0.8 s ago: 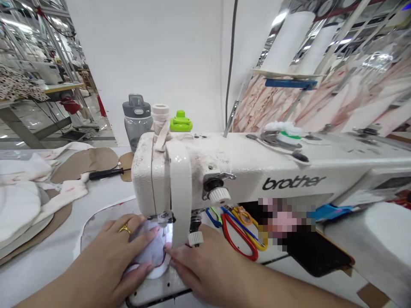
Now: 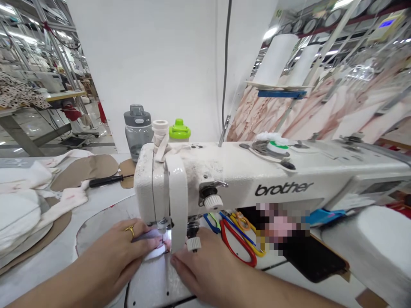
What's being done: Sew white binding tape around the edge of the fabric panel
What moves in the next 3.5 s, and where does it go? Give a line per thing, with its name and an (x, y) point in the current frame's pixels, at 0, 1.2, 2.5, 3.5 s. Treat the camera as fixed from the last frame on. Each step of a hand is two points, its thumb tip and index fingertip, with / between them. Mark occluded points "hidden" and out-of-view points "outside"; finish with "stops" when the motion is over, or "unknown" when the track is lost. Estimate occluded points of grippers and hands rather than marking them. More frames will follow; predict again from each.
grey fabric panel with white binding: (122, 233) (125, 275) (136, 268) (137, 256)
left hand: (146, 249)/(163, 245) (150, 269)/(162, 245) (151, 254)/(158, 240) (142, 301)/(157, 265)
right hand: (172, 260)/(174, 258) (172, 259)/(178, 261) (179, 254)/(182, 257) (180, 256)/(182, 258)

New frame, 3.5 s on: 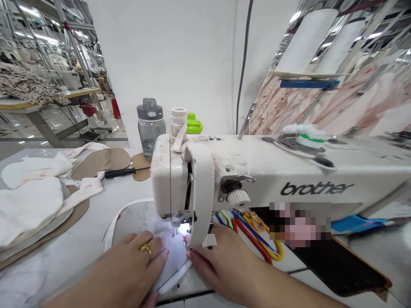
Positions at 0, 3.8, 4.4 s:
grey fabric panel with white binding: (148, 246) (128, 250) (130, 252)
right hand: (190, 250)/(192, 252) (183, 257)/(183, 253) (183, 257)/(189, 260)

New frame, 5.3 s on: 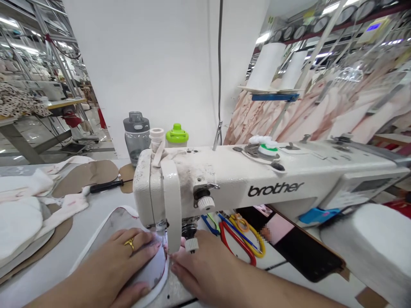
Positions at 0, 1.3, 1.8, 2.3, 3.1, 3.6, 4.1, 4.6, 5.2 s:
grey fabric panel with white binding: (122, 257) (123, 247) (120, 250) (119, 250) (115, 258) (111, 261) (115, 266) (118, 271) (126, 274)
left hand: (144, 280)/(160, 252) (147, 264)/(161, 244) (144, 260)/(160, 239) (139, 252)/(157, 240) (139, 262)/(156, 249) (143, 268)/(159, 248) (149, 268)/(162, 247) (151, 269)/(159, 246) (150, 266)/(154, 238)
right hand: (172, 266)/(180, 266) (176, 263)/(184, 267) (171, 270)/(165, 256) (173, 267)/(181, 265) (182, 231)/(181, 251) (172, 267)/(169, 259) (173, 261)/(174, 258) stops

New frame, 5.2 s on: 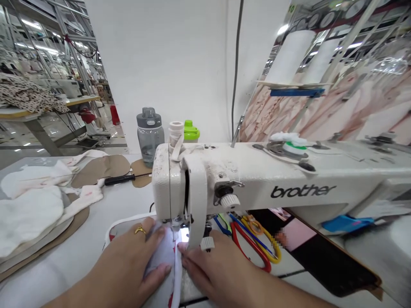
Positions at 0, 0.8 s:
grey fabric panel with white binding: (138, 265) (135, 274)
left hand: (161, 259)/(164, 233) (162, 247)/(162, 231)
right hand: (184, 259)/(183, 257) (184, 266)/(187, 268)

